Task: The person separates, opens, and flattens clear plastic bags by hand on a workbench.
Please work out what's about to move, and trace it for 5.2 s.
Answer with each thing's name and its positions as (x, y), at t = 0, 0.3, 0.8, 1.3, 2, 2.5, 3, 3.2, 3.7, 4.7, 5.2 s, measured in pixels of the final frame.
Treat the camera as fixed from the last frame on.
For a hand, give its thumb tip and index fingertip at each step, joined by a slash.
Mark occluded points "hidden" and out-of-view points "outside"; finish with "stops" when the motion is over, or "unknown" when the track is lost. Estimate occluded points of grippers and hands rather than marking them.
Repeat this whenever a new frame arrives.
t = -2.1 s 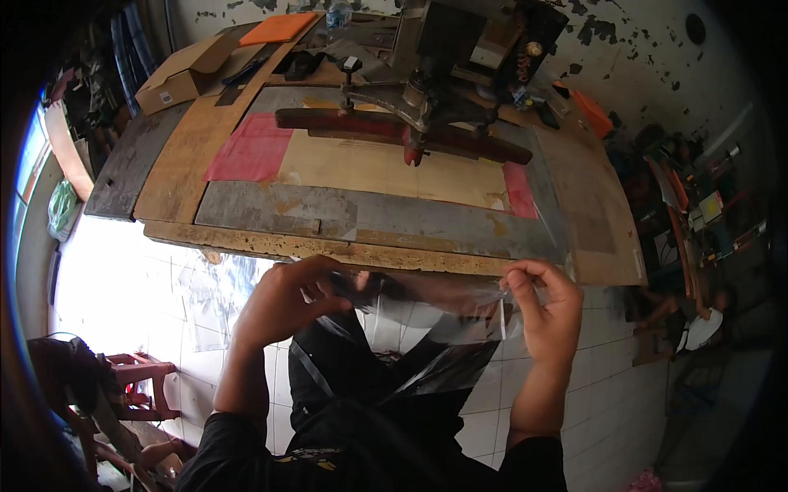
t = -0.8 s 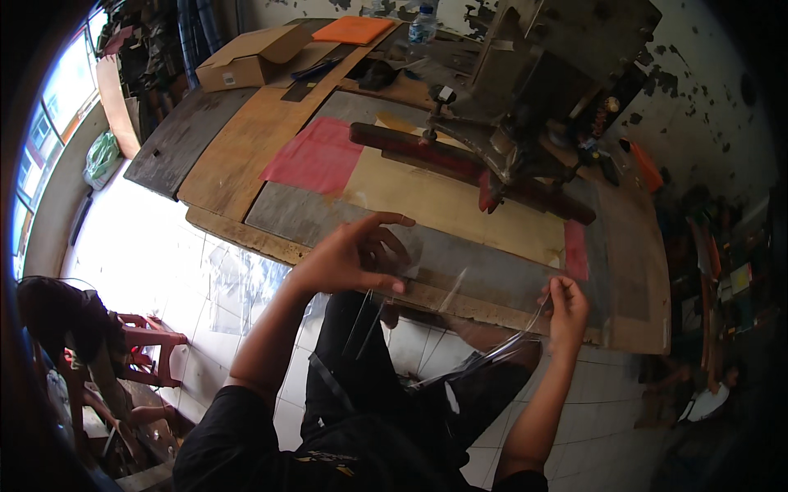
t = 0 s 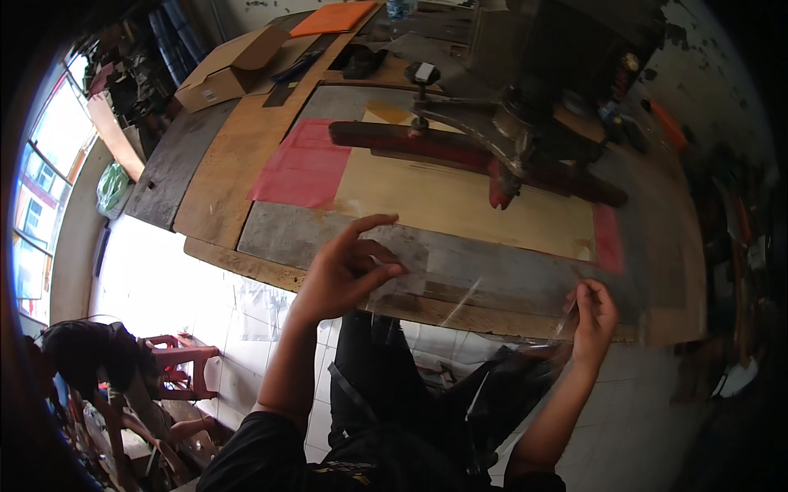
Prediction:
clear plastic bag: (463, 330) (464, 334) (465, 338) (465, 341) (466, 340) (469, 342) (467, 341) (467, 342) (464, 330) (412, 319) (471, 350)
left hand: (397, 270)/(394, 232) (393, 275)/(394, 238) (386, 263)/(383, 226) (380, 253)/(374, 250) (383, 264)/(386, 231) (391, 266)/(392, 233) (391, 271)/(393, 240) (393, 271)/(395, 241) (394, 271)/(395, 243) (365, 260)/(377, 213) (308, 217)/(315, 151)
right hand: (582, 287)/(577, 285) (580, 285)/(572, 285) (585, 291)/(578, 280) (588, 290)/(583, 278) (588, 296)/(584, 280) (589, 296)/(586, 280) (587, 295)/(585, 279) (588, 293)/(586, 278) (544, 308)/(562, 269) (522, 352)/(521, 345) (615, 330)/(608, 329)

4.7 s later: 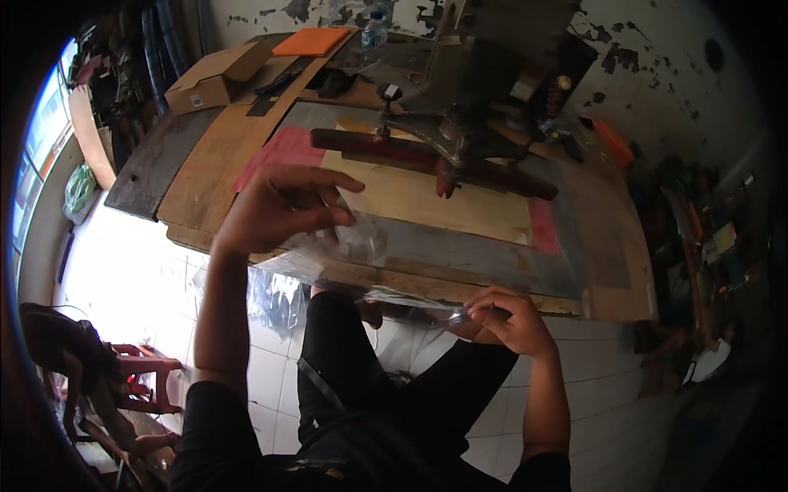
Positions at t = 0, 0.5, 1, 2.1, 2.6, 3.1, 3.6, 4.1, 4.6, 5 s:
clear plastic bag: (376, 280) (426, 284) (449, 299) (447, 306) (439, 303) (459, 297) (467, 300) stops
left hand: (340, 222)/(351, 187) (308, 175)/(316, 133) (312, 207)/(312, 167) (317, 226)/(315, 191) (337, 239)/(337, 195) (353, 231)/(355, 216) (362, 231)/(359, 215) (365, 218)/(363, 214) (376, 221)/(382, 208) (373, 223)/(380, 210)
right hand: (473, 318)/(472, 313) (549, 279)/(544, 281) (582, 265)/(580, 266) (587, 267)/(596, 247) (573, 242)/(579, 229) (581, 233)/(586, 220) (590, 228)/(593, 215) (596, 229)/(599, 215) stops

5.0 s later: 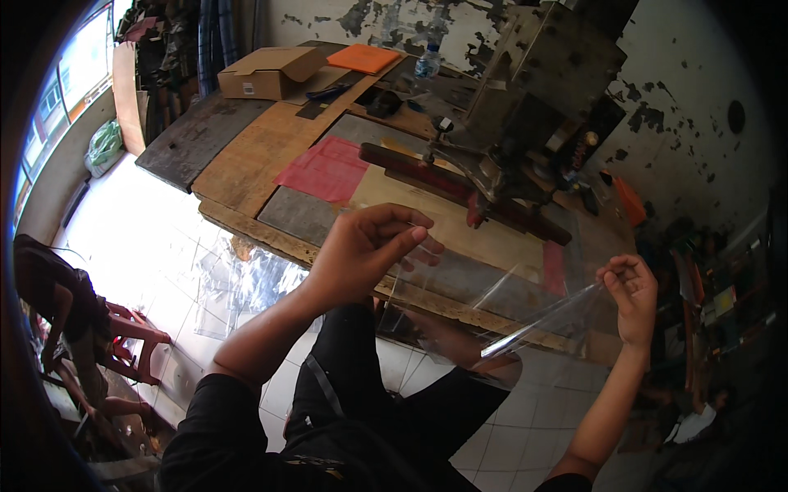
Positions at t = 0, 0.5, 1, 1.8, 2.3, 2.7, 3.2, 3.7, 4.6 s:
clear plastic bag: (490, 315) (480, 308) (462, 305) (450, 307) (463, 304) (469, 299) (466, 295) (458, 287) (447, 292)
left hand: (421, 234)/(426, 225) (397, 223)/(399, 217) (371, 211)/(377, 203) (379, 211)/(383, 199) (384, 204)/(389, 191) (379, 199)/(382, 187) (373, 202)/(375, 190) (380, 208)/(381, 197) (392, 218)/(402, 209)
right hand: (607, 273)/(612, 261) (597, 287)/(597, 270) (572, 312)/(565, 289) (561, 313)/(570, 313) (570, 294)/(581, 295) (581, 286)/(590, 288) (579, 278)/(597, 281) (559, 270)/(574, 267) (518, 256)/(523, 251)

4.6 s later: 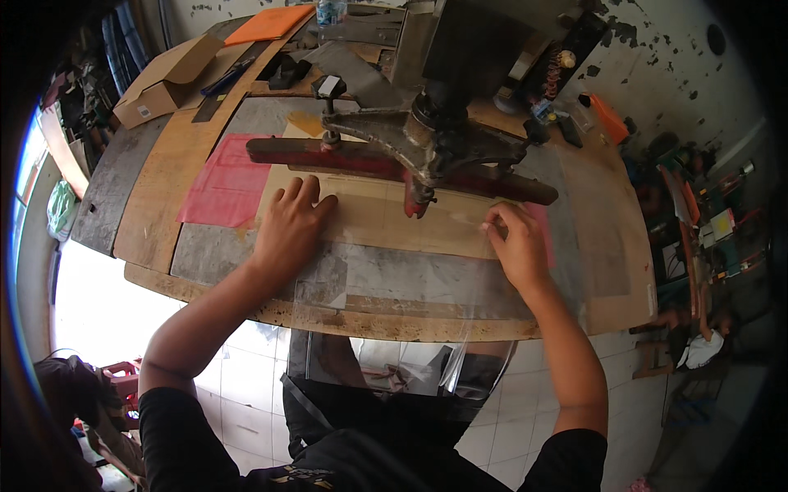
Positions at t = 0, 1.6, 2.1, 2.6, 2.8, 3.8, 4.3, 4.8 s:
clear plastic bag: (404, 295) (401, 291) (398, 290) (400, 287) (397, 287) (424, 287) (419, 290) (407, 283)
left hand: (315, 219)/(326, 203) (340, 238)/(335, 206) (343, 236)/(336, 205) (344, 234)/(337, 203) (344, 234)/(337, 203) (361, 234)/(350, 202) (358, 231)/(348, 202) (333, 234)/(332, 210)
right hand: (490, 227)/(495, 221) (485, 252)/(493, 219) (487, 250)/(494, 216) (489, 249)/(496, 215) (489, 248)/(496, 215) (496, 243)/(501, 213) (491, 243)/(498, 213) (498, 265)/(509, 238)

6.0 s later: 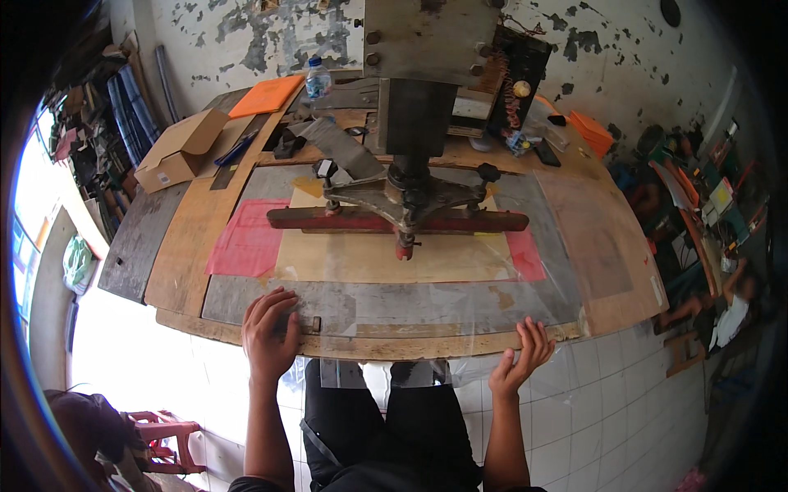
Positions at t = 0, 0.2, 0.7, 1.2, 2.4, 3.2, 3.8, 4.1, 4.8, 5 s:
clear plastic bag: (412, 307) (412, 307) (412, 307) (412, 307) (412, 307) (412, 307) (415, 298) (401, 312) (423, 335) (402, 327)

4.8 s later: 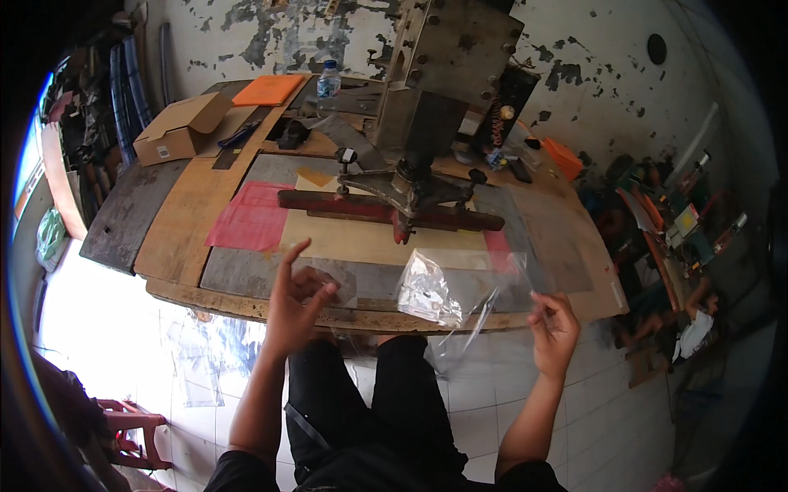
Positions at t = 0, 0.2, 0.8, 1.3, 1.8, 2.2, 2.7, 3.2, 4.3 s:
clear plastic bag: (421, 305) (400, 301) (379, 312) (381, 309) (382, 314) stops
left hand: (334, 289)/(312, 246) (305, 267)/(283, 226) (303, 273)/(288, 248) (306, 276)/(296, 251) stops
right hand: (525, 312)/(531, 296) (508, 304)/(515, 290) (482, 295)/(488, 287) (483, 295)/(489, 288) (482, 294)/(489, 288) (479, 296)/(485, 290) (476, 295)/(482, 289) stops

